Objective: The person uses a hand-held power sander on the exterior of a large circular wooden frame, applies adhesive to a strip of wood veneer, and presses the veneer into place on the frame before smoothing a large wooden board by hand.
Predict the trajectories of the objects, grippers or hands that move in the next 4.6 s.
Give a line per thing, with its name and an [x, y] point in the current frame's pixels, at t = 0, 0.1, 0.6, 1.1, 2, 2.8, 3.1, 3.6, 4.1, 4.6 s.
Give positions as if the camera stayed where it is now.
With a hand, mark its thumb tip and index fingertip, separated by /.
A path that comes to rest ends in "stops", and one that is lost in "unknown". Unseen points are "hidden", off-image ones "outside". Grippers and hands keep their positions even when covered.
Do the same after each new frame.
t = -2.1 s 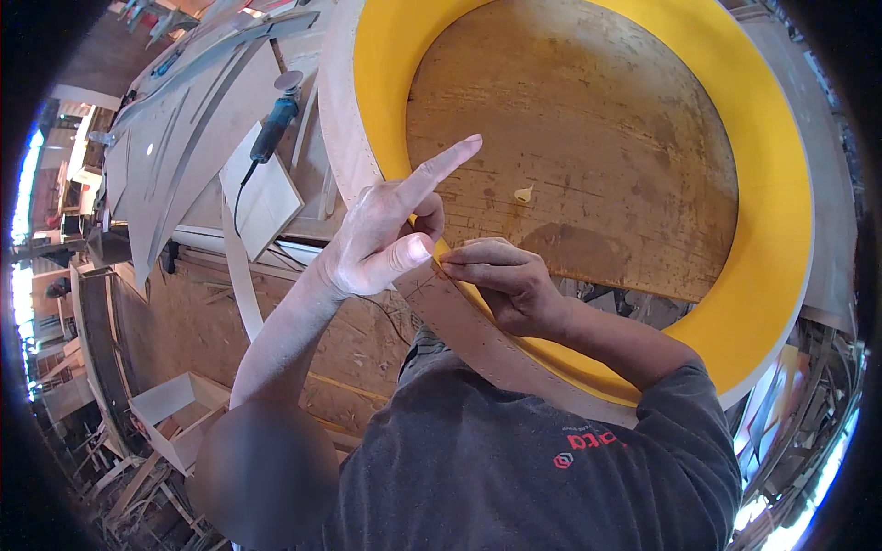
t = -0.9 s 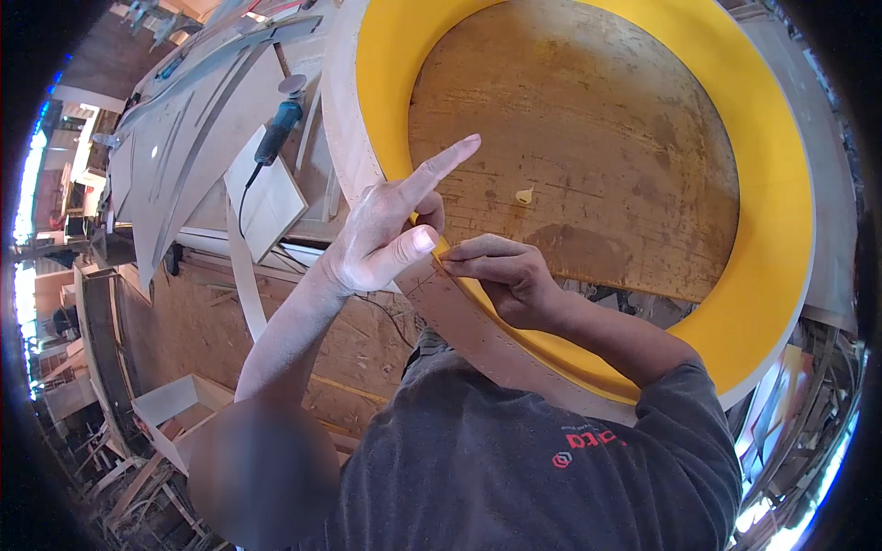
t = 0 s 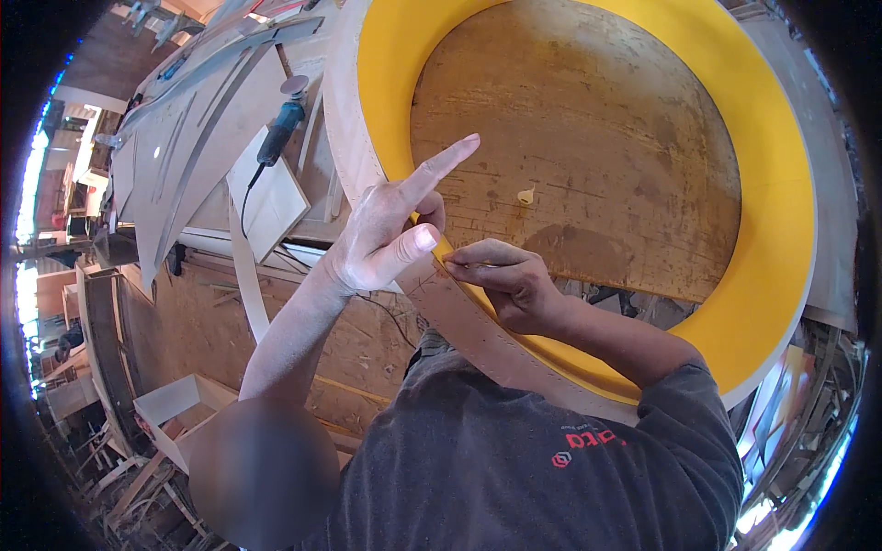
right hand: [480, 278]/[446, 275] [479, 280]/[444, 277] [489, 283]/[458, 276] [478, 286]/[443, 262] [492, 278]/[446, 268] [498, 288]/[458, 280] [499, 297]/[464, 274] [509, 299]/[469, 289] [535, 218]/[553, 187] [520, 204]/[528, 190]

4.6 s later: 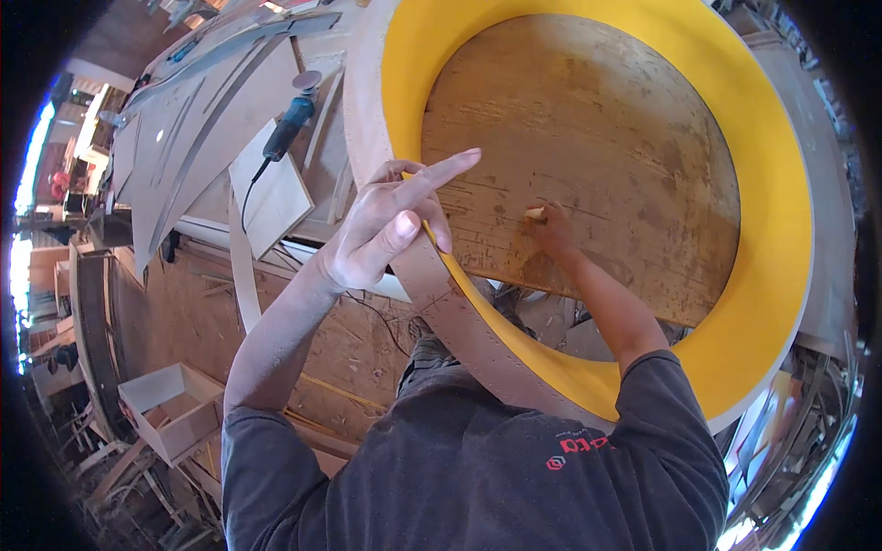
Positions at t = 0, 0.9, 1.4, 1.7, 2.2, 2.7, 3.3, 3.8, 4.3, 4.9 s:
small white glue bottle with long nozzle: [535, 214] [364, 320] [360, 309] [375, 298] [393, 293] [414, 286] [439, 280] [454, 276] [473, 275] [498, 285]
left hand: [419, 223]/[466, 152] [406, 180]/[467, 131] [358, 151]/[417, 103] [353, 153]/[405, 94] [354, 151]/[416, 101] [359, 153]/[428, 115] [373, 155]/[429, 126] [371, 156]/[428, 125] [380, 162]/[430, 129] [386, 164]/[429, 130]
right hand: [525, 220]/[533, 207] [556, 289]/[548, 265] [544, 291]/[552, 276] [545, 285]/[546, 272] [542, 283]/[546, 272] [541, 282]/[547, 270] [538, 283]/[559, 271] [536, 281]/[561, 272] [538, 282]/[559, 273] [544, 294]/[565, 285]

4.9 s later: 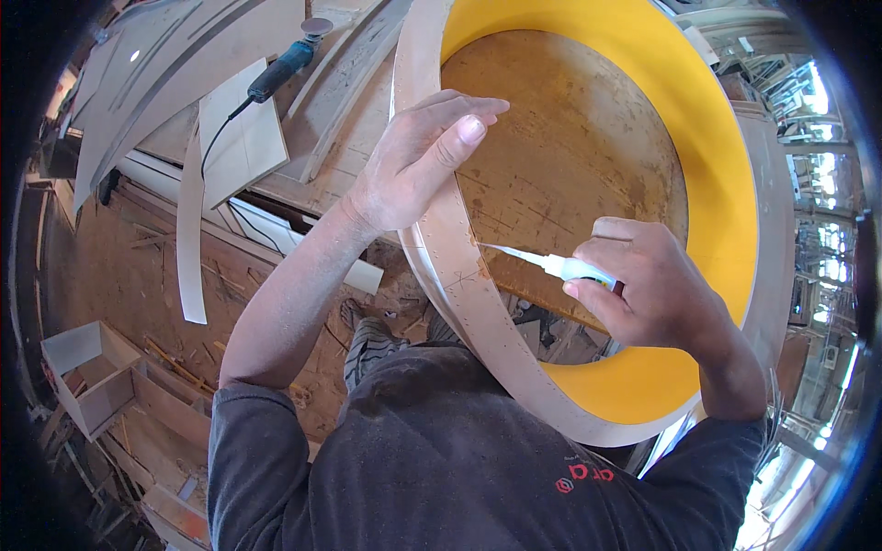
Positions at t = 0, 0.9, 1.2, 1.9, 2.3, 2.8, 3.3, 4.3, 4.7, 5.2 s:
small white glue bottle with long nozzle: [582, 271] [575, 256] [561, 202] [489, 196] [503, 193] stops
left hand: [480, 126]/[494, 109] [476, 118]/[496, 101] [342, 158]/[364, 63] [382, 181]/[374, 133] [369, 176]/[370, 134] [385, 173]/[384, 131] [373, 179]/[380, 133] [377, 187]/[385, 133] [381, 187]/[398, 131] [381, 187]/[390, 136]
right hand: [581, 288]/[598, 283] [574, 270]/[586, 263] [554, 221]/[554, 214] [480, 201]/[491, 193] [457, 219]/[460, 225] [457, 234]/[454, 222] [453, 229]/[458, 224] [455, 240]/[443, 214] [465, 251]/[448, 227] [480, 257]/[450, 236]

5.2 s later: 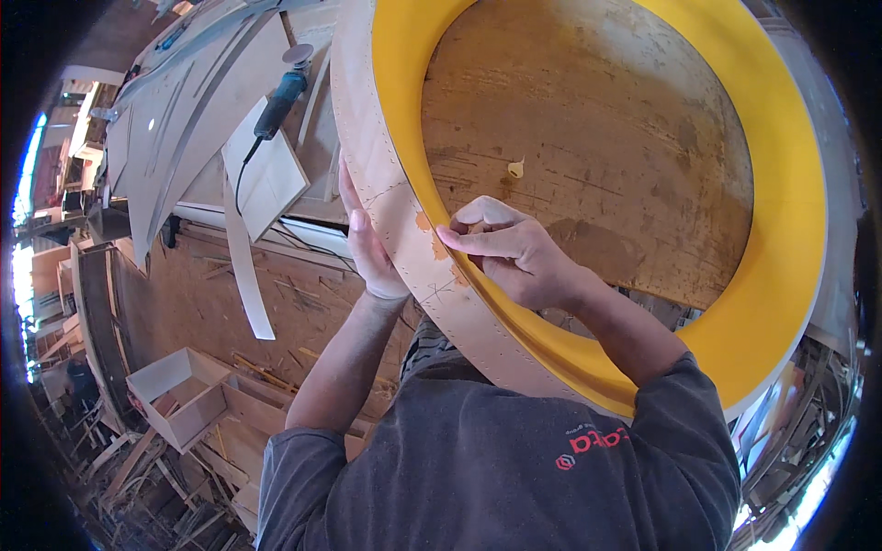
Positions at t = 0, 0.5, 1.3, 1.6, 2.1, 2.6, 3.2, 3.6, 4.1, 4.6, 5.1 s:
left hand: [345, 212]/[361, 151] [431, 238]/[482, 148] [444, 188]/[481, 115] [443, 190]/[478, 112] [434, 175]/[480, 118] [440, 181]/[484, 115] [445, 178]/[484, 114] [443, 177]/[486, 114] [447, 176]/[486, 115] [447, 177]/[486, 112] [262, 147]/[264, 66]
right hand: [482, 252]/[433, 241] [472, 258]/[439, 248] [464, 262]/[439, 247] [460, 260]/[438, 247] [463, 260]/[439, 248] [471, 260]/[436, 248] [474, 260]/[435, 246] [471, 258]/[436, 245] [485, 266]/[437, 247] [488, 272]/[439, 248] [465, 216]/[459, 215]

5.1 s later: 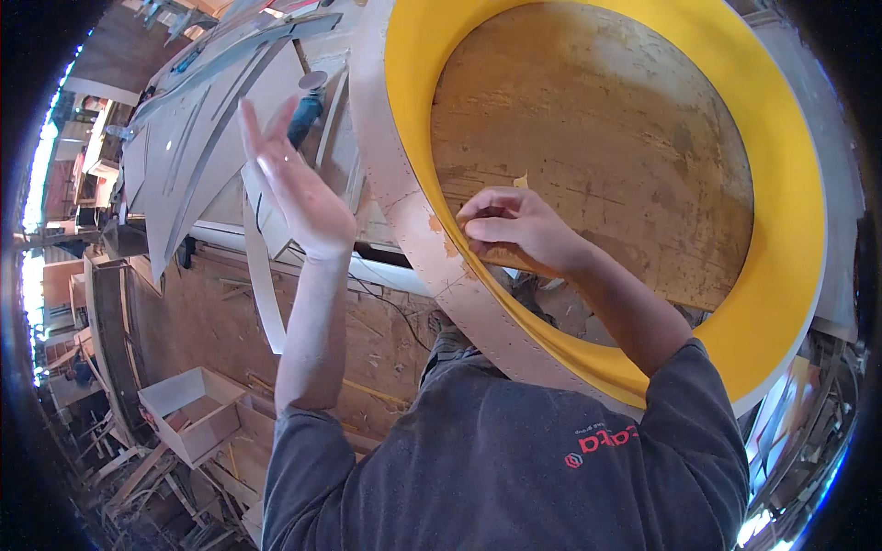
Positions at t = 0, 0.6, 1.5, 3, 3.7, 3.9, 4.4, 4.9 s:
left hand: [291, 160]/[287, 93] [329, 147]/[349, 114] [329, 148]/[352, 113] [431, 231]/[481, 176] [431, 224]/[479, 170] [434, 227]/[480, 177] [428, 236]/[479, 169] [431, 223]/[480, 170]
right hand: [469, 225]/[464, 225] [444, 223]/[452, 224] [458, 240]/[459, 228] [453, 243]/[472, 243] [458, 247]/[462, 248] stops

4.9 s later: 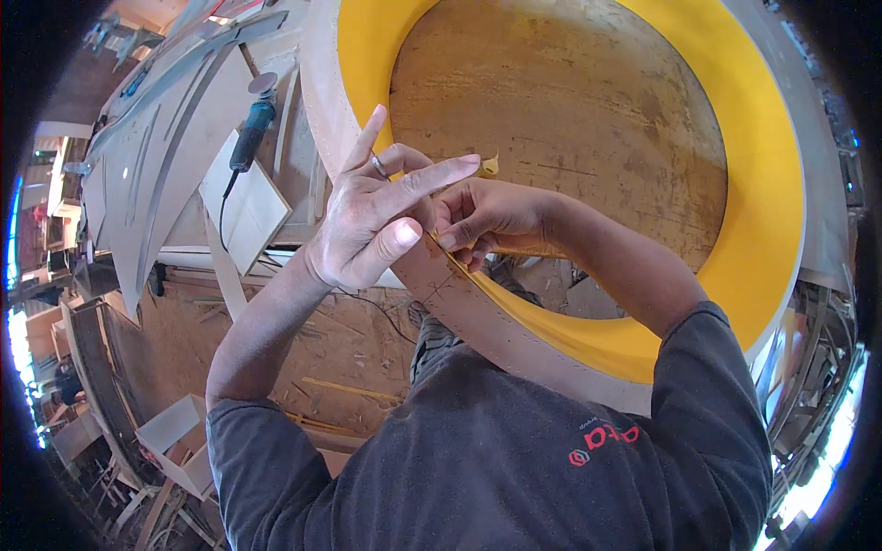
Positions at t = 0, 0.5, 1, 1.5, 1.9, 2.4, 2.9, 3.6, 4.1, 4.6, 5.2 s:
left hand: [416, 222]/[461, 157] [414, 232]/[455, 162] [419, 221]/[461, 151] [425, 223]/[462, 149] [417, 224]/[453, 154] [420, 223]/[455, 152] [422, 219]/[460, 146] [421, 223]/[454, 157] [247, 148]/[224, 130] [318, 162]/[318, 130] [322, 163]/[318, 136]
right hand: [439, 241]/[446, 242] [439, 241]/[448, 239] [441, 238]/[446, 238] [443, 238]/[450, 238] [443, 239]/[449, 237] [443, 238]/[450, 238] [441, 237]/[451, 237] [439, 236]/[450, 236] [456, 217]/[451, 215] [437, 225]/[444, 221] [450, 225]/[456, 229]

